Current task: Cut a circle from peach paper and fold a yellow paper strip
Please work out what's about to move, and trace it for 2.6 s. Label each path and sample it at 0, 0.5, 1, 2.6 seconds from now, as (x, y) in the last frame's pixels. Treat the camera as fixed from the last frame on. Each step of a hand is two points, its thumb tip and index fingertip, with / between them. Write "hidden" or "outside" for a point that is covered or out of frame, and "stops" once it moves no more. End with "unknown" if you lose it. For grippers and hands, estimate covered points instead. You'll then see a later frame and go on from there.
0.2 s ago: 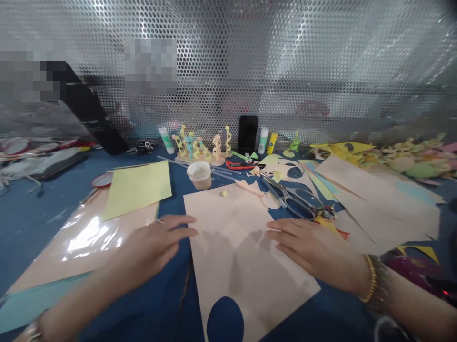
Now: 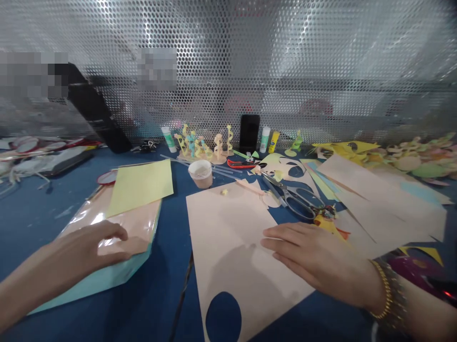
right hand: (277, 255)/(261, 248) (187, 250)/(186, 255) (137, 257)/(134, 262) (107, 270)/(113, 276)

